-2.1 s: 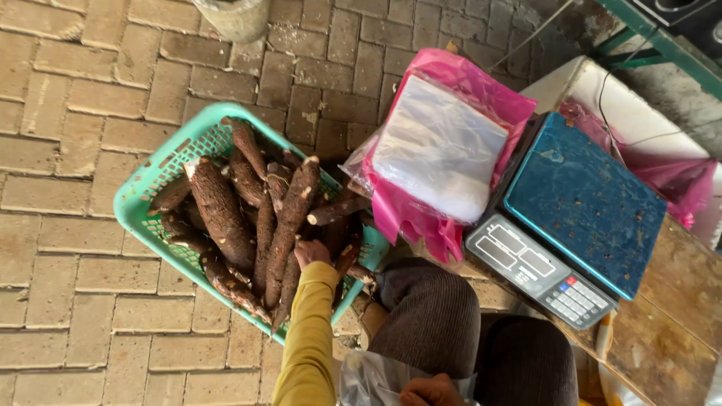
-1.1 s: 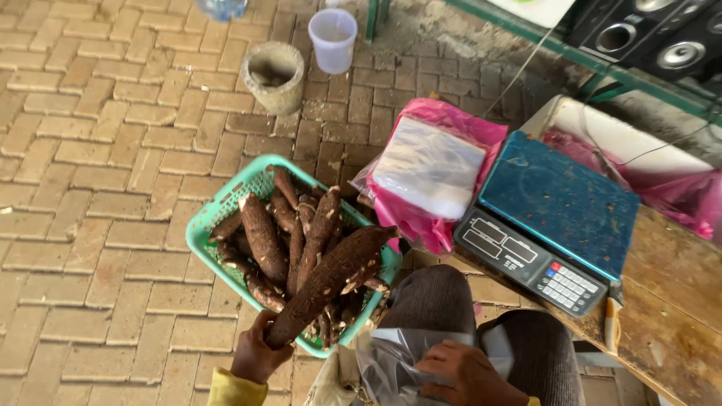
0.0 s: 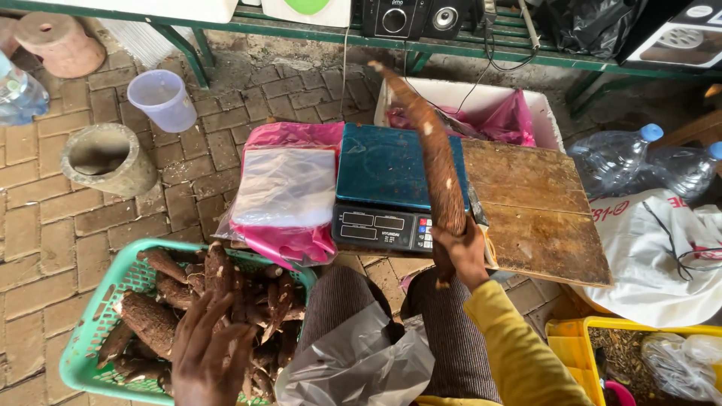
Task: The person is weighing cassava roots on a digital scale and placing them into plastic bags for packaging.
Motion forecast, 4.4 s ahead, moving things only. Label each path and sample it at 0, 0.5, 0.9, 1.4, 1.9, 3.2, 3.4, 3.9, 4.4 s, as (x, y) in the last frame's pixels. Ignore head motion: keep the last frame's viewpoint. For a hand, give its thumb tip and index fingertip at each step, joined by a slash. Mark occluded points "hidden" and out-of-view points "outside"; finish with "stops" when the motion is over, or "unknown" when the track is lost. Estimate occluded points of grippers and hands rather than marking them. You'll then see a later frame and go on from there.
large long cassava root: (439, 164) (427, 161) (419, 153) stops
clear plastic bag: (355, 363) (355, 363) (355, 363) (337, 362) (368, 360) (372, 395) (370, 394) (363, 389) (374, 378)
left hand: (251, 329)/(240, 325) (218, 385)/(219, 374) (257, 357)/(252, 352) (270, 348)/(269, 337) (213, 364)/(214, 367) (303, 302)/(280, 304) (298, 297)/(283, 307) (196, 375)/(221, 378) (195, 349)/(210, 346)
right hand: (432, 233)/(445, 216) (421, 191)/(423, 195) (413, 216)/(434, 204) (327, 320)/(335, 311) (358, 332)/(361, 318) (359, 375)/(381, 369) (353, 374)/(375, 372) (356, 375)/(377, 372) (366, 370)/(388, 365)

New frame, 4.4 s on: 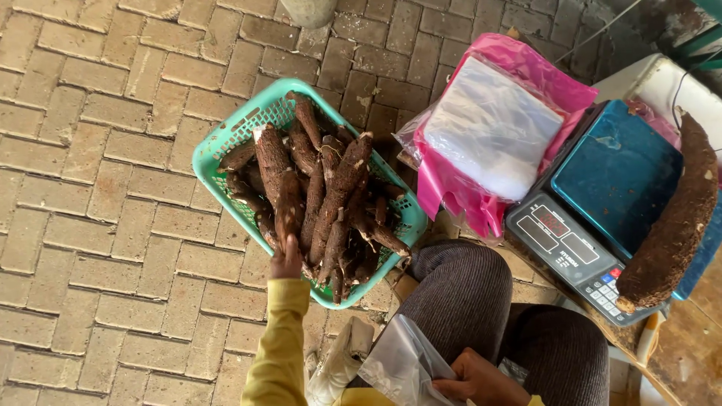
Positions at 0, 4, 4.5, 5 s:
slender cassava root with cut end: (245, 194) (250, 180) (270, 229) (261, 224)
clear plastic bag: (406, 363) hidden hidden (442, 314)
left hand: (290, 238)/(299, 242) (254, 202)/(248, 195) (264, 243)/(255, 242) (242, 248)/(230, 246)

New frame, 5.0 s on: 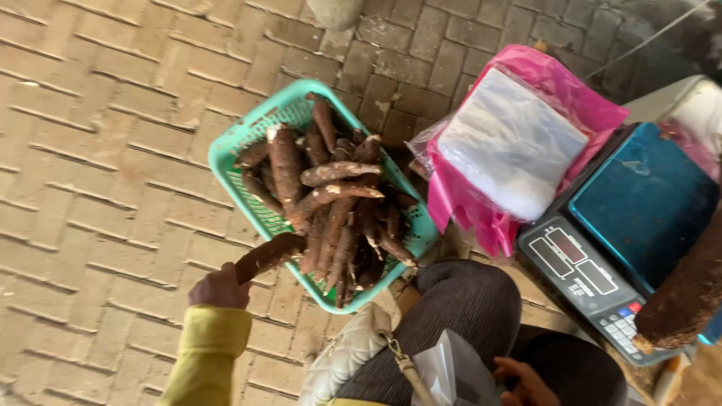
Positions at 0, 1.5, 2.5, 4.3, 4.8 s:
slender cassava root with cut end: (265, 257) (702, 293) (716, 302) (716, 302) hidden
clear plastic bag: (453, 372) (440, 401) stops
left hand: (243, 283)/(230, 280) (360, 287)/(366, 269) (321, 276)/(315, 268) (318, 296)/(310, 282) (329, 298)/(324, 289)
right hand: (507, 386)/(507, 363) (664, 324)/(653, 341) outside/(625, 403) (695, 371)/(692, 375) unknown

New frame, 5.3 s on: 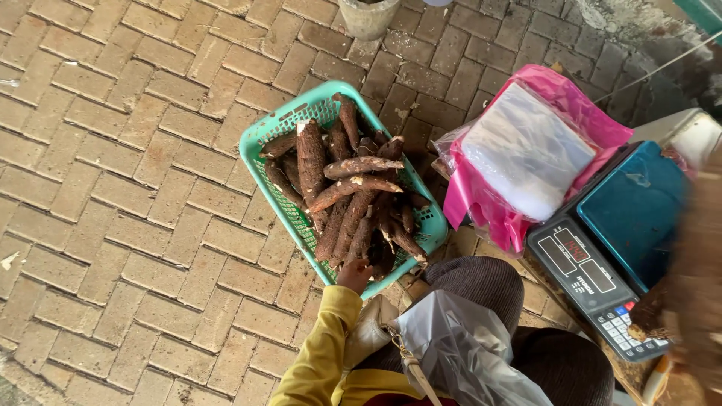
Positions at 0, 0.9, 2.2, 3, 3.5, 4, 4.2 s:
slender cassava root with cut end: hidden (294, 194) (339, 175) stops
long tapered cassava root: (360, 205) (360, 205) (383, 188) (374, 190) stops
left hand: (370, 266)/(365, 261) (319, 235)/(296, 232) (384, 227)/(358, 209) (319, 221)/(285, 198) (338, 246)/(339, 223) (337, 250)/(335, 225) (355, 259)/(335, 237)

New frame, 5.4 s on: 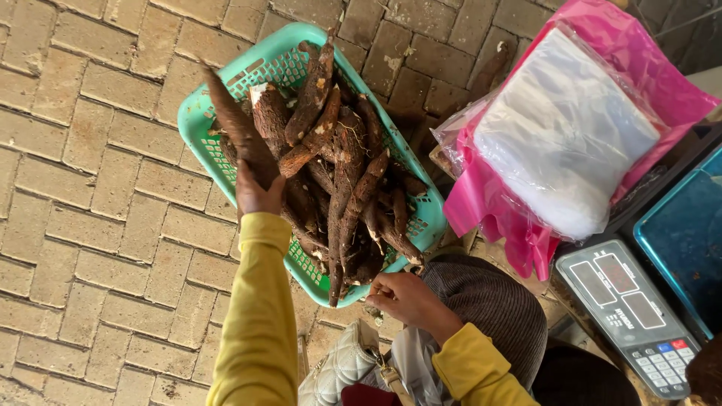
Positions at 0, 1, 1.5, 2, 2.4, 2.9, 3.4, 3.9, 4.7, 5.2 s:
short thick cassava root: hidden hidden hidden hidden (359, 250) (349, 242) (375, 237) outside outside outside
long tapered cassava root: (347, 169) (346, 171) (292, 112) (289, 120) stops
pointed cassava root: (243, 130) (246, 151) stops
thin curved cassava root: (361, 197) (360, 202) (321, 149) (325, 167) stops
left hand: (281, 179)/(240, 162) (339, 257)/(330, 252) (292, 234)/(282, 229) (298, 181)/(267, 160) (351, 239)/(349, 229) (339, 262)/(315, 255) (339, 271)/(346, 247) (542, 400)/(533, 344) (539, 397)/(562, 380) outside
right hand: (368, 301)/(376, 297) (370, 299)/(375, 295) (376, 297)/(381, 291) (383, 291)/(388, 287) (389, 291)/(396, 291) (389, 287)/(393, 283) (409, 285)/(401, 281) outside/(682, 384) outside outside

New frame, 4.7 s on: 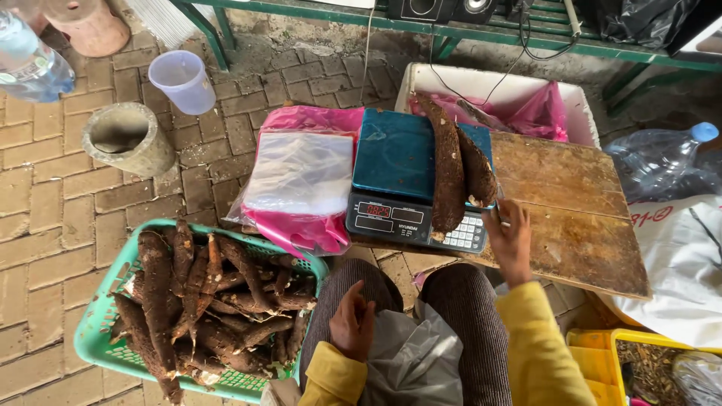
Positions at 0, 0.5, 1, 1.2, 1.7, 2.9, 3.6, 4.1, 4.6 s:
clear plastic bag: (412, 355) (412, 355) (397, 350) (436, 315) (467, 324) outside (499, 349) (445, 344) (427, 348)
left hand: (368, 302)/(357, 282) (377, 310)/(382, 289) (376, 306)/(368, 281) (416, 315)/(383, 270) (446, 323)/(439, 323) outside (458, 333)/(453, 330) (438, 337)/(437, 330) (422, 337)/(424, 330)
right hand: (484, 217)/(498, 202) (439, 275)/(439, 272) (428, 339)/(421, 310) (508, 324)/(502, 291) (573, 311)/(580, 272) outside (528, 312)/(522, 287) (492, 237)/(489, 222) (465, 211)/(467, 195)

